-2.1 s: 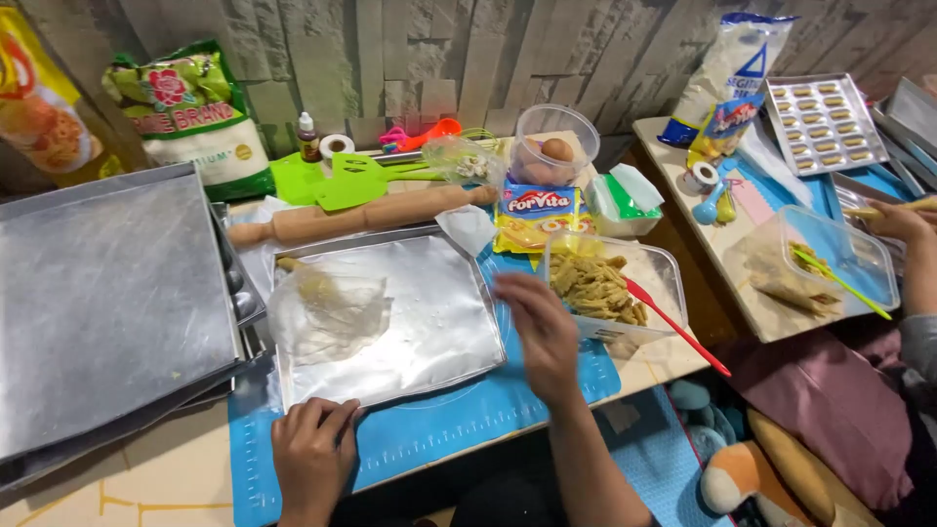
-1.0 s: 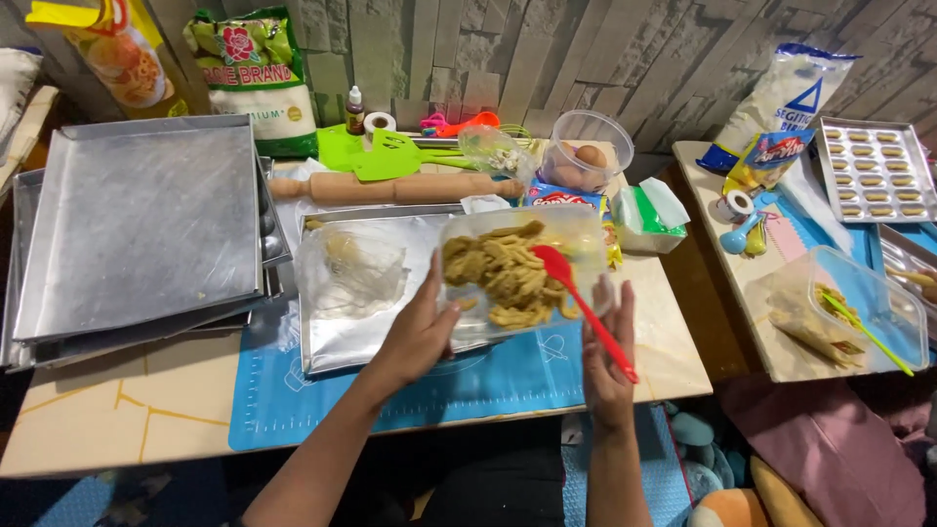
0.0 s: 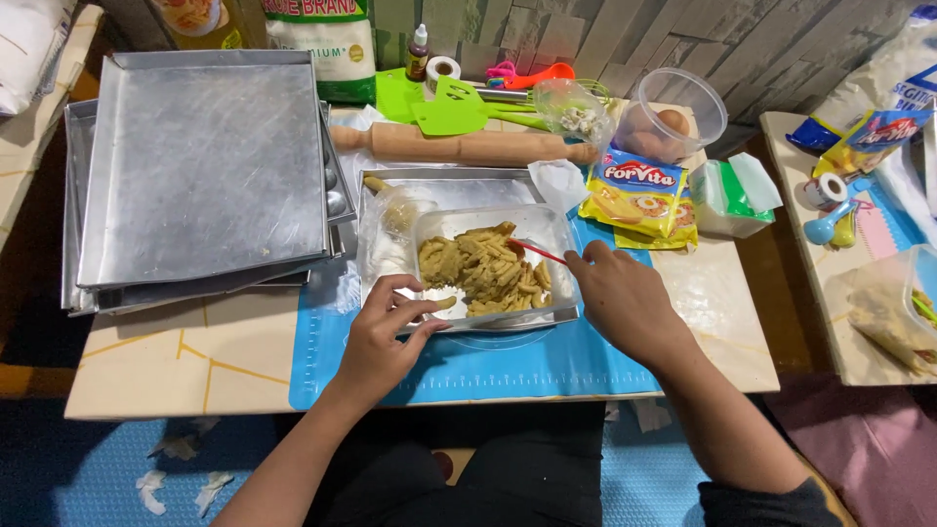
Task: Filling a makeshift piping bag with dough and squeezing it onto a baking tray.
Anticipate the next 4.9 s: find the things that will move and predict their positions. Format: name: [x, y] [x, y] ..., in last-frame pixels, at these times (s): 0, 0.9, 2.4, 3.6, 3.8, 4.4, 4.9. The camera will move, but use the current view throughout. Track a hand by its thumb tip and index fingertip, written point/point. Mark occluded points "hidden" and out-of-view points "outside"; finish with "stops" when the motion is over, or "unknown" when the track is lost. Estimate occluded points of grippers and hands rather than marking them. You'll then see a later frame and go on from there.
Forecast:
red silicone spatula: [564, 262] [547, 268] [502, 274] [573, 256] [540, 228] [542, 286] [542, 267]
left hand: [444, 318]/[438, 306] [433, 210]/[440, 204] [422, 218]/[438, 208] [426, 227]/[443, 213] [418, 222]/[436, 206] [426, 225]/[435, 207] [439, 209]/[452, 195]
right hand: [598, 287]/[567, 258] [542, 280]/[527, 279] [508, 281]/[487, 279] [572, 262]/[552, 247] [533, 240]/[517, 224] [547, 296]/[510, 284] [575, 264]/[540, 263]

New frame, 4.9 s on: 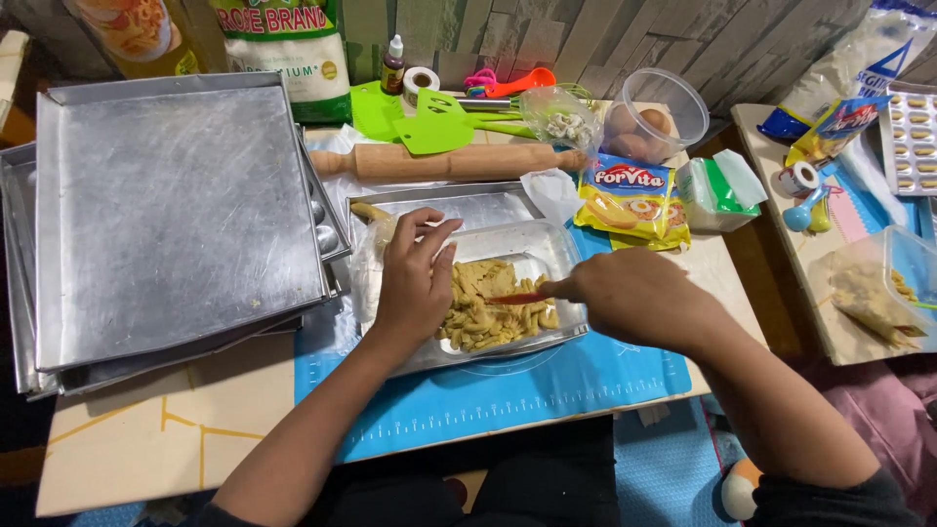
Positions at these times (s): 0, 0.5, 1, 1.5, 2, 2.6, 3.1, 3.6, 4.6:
red silicone spatula: [564, 294] [551, 297] [550, 283] [551, 248] [496, 256] [566, 301] [533, 295] [564, 279] [527, 277]
left hand: [449, 242]/[460, 225] [420, 271]/[468, 230] [418, 274]/[466, 236] [416, 267]/[466, 235] [403, 270]/[429, 205] [409, 264]/[418, 196] [414, 269]/[430, 199] [413, 271]/[433, 198] [419, 268]/[451, 215]
right hand: [601, 292]/[560, 290] [534, 308]/[513, 306] [537, 293]/[514, 283] [526, 257]/[527, 253] [479, 273]/[462, 284] [560, 319]/[511, 314] [521, 315]/[514, 314] [558, 303]/[530, 297] [507, 292]/[505, 298]

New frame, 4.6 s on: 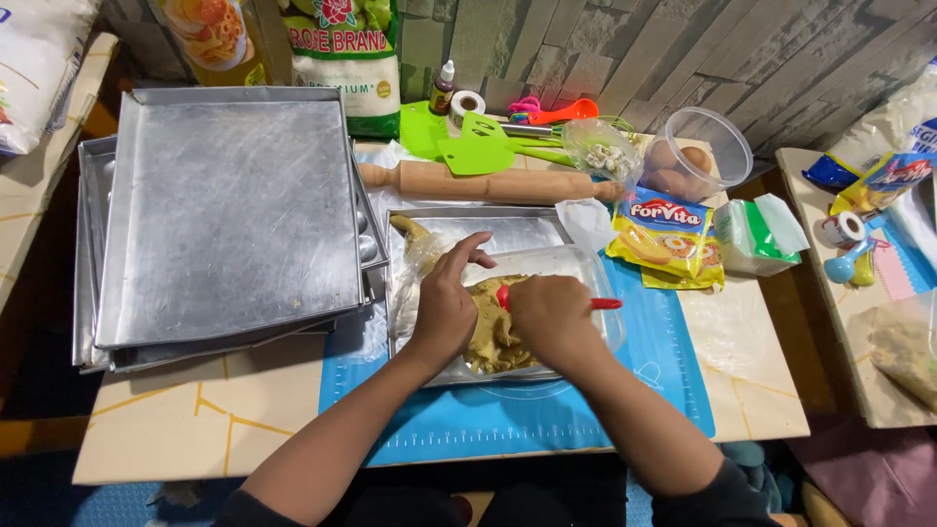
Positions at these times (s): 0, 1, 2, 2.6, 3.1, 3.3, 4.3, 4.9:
red silicone spatula: [556, 302] [595, 285] [587, 363] [565, 312] [621, 317] [654, 323] [598, 271] [604, 257]
left hand: [452, 284]/[489, 236] [453, 284]/[493, 245] [454, 288]/[493, 264] [446, 283]/[484, 244] [449, 283]/[483, 241] [452, 286]/[482, 241] [487, 280]/[516, 239] [543, 281]/[546, 237]
right hand: [535, 315]/[532, 320] [579, 304]/[579, 310] [572, 356]/[563, 377] [542, 301]/[536, 314] [622, 311]/[593, 301] [622, 325]/[588, 309] [571, 274]/[548, 259] [574, 264]/[567, 246]

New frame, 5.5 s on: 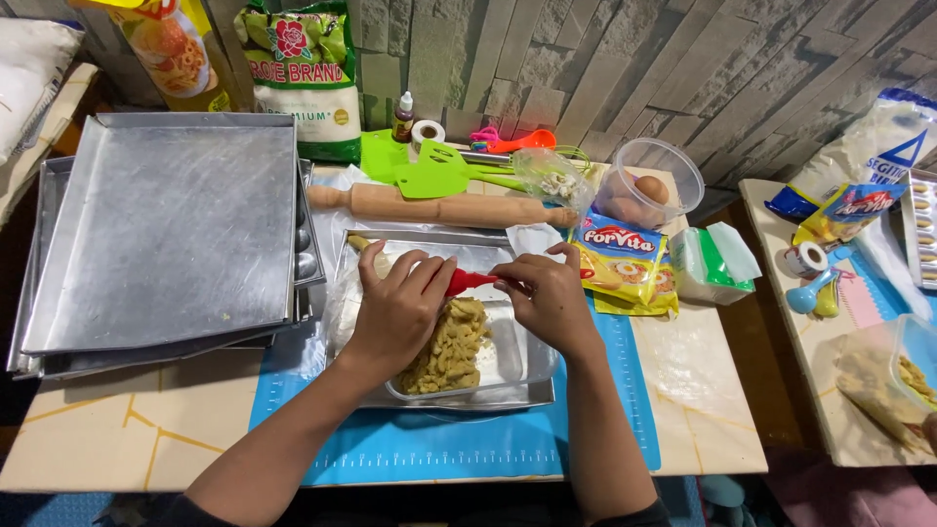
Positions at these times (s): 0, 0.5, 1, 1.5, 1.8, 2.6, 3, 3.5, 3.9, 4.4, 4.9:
clear rectangular plastic container: [471, 337] [471, 337] [471, 337] [471, 337] [469, 336] [476, 337] [478, 338] [480, 338] [477, 327] [480, 324] [485, 322]
red silicone spatula: [520, 277] [519, 282] [520, 287] [522, 327] [518, 333] [519, 317] [543, 334] [517, 342] [516, 311] [490, 324] [540, 330]
large mass of yellow-brown dough: [447, 347] [447, 347] [447, 347] [447, 347] [439, 346] [446, 345] [460, 348] [447, 342] [458, 339] [455, 329] [463, 330]
left hand: [444, 285]/[453, 263] [441, 291]/[458, 266] [441, 290]/[465, 262] [422, 251]/[421, 241] [420, 267]/[420, 254] [419, 278]/[433, 278] [414, 278]/[430, 281] [410, 284]/[433, 279] [401, 286]/[439, 276] [402, 284]/[439, 261] [396, 297]/[436, 264]
right hand: [496, 281]/[492, 269] [491, 282]/[486, 273] [492, 284]/[483, 280] [522, 330]/[478, 315] [502, 337]/[461, 335] [507, 323]/[464, 316] [524, 347]/[498, 340] [505, 352]/[467, 370] [504, 330]/[469, 321] [467, 343]/[436, 334] [514, 329]/[490, 324]

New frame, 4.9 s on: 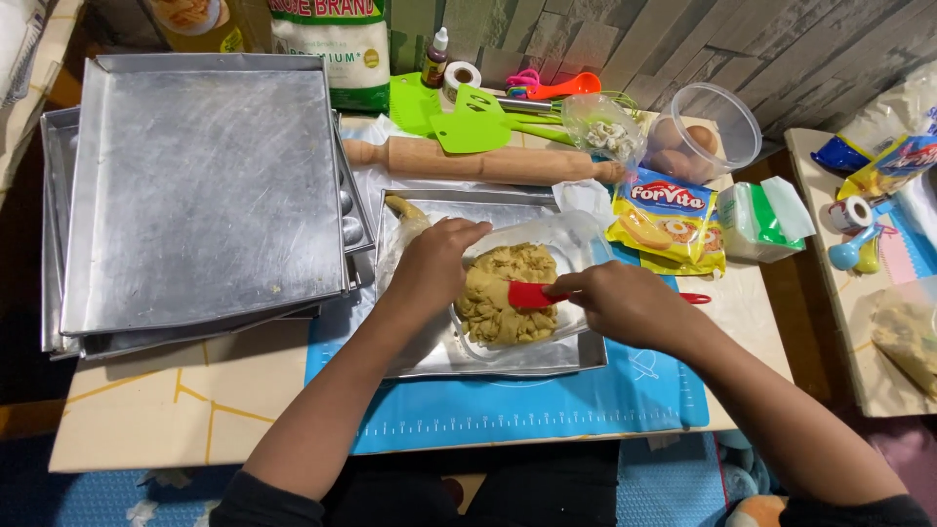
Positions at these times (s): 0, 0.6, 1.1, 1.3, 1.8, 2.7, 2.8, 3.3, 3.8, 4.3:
clear rectangular plastic container: [533, 285] [531, 289] [525, 293] [526, 295] [528, 297] [521, 306] [520, 305] [518, 308] [517, 300] [522, 300]
red silicone spatula: [606, 297] [608, 282] [568, 299] [636, 288] [548, 259] [665, 309] [638, 307] [591, 334] [536, 305] [551, 283]
large mass of yellow-brown dough: [507, 294] [504, 296] [500, 302] [498, 303] [497, 307] [493, 320] [492, 320] [489, 320] [486, 299] [491, 288]
left hand: [445, 263]/[489, 227] [478, 232]/[497, 210] [459, 236]/[487, 213] [470, 234]/[483, 213] [473, 233]/[496, 228] stops
right hand: [579, 296]/[549, 291] [584, 282]/[561, 264] [560, 299]/[519, 287] [615, 286]/[585, 264] [527, 260]/[509, 260] [637, 334]/[604, 314] [631, 337]/[602, 323] [542, 348]/[545, 344] [518, 307]/[529, 311] [533, 278]/[540, 284]

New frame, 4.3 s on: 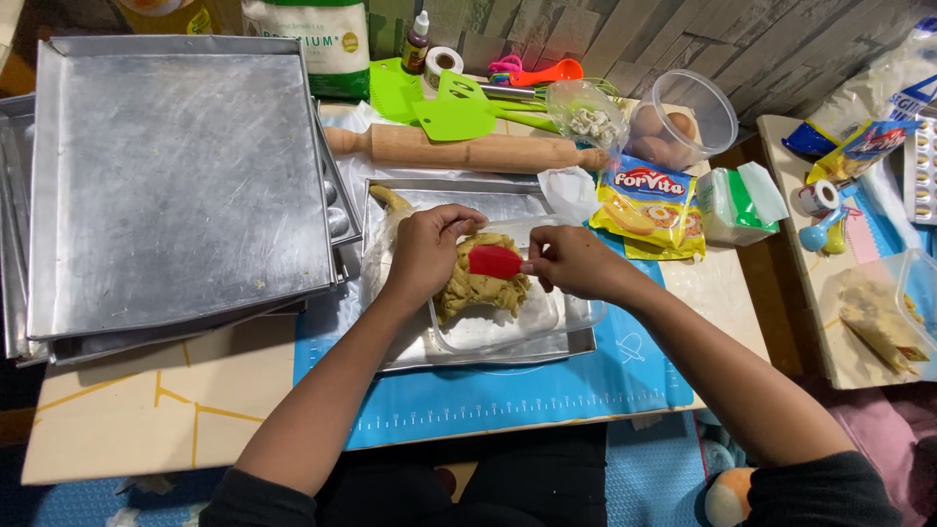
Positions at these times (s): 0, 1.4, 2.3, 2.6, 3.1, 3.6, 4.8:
red silicone spatula: [545, 269] [605, 277] [607, 271] [573, 288] [613, 277] [577, 276] [626, 285]
large mass of yellow-brown dough: [483, 277] [493, 284] [500, 288] [496, 291] [499, 289] stops
left hand: [464, 220]/[485, 218] [460, 216]/[481, 215] [461, 224]/[481, 218] [463, 224]/[481, 219] [463, 224]/[482, 219] [456, 225]/[479, 218] [465, 215]/[467, 206]
right hand: [527, 265]/[534, 270] [577, 297]/[553, 288] [585, 282]/[556, 270] [548, 306]/[515, 288] [575, 297]/[563, 283] [555, 290]/[523, 278] [586, 286]/[560, 263]

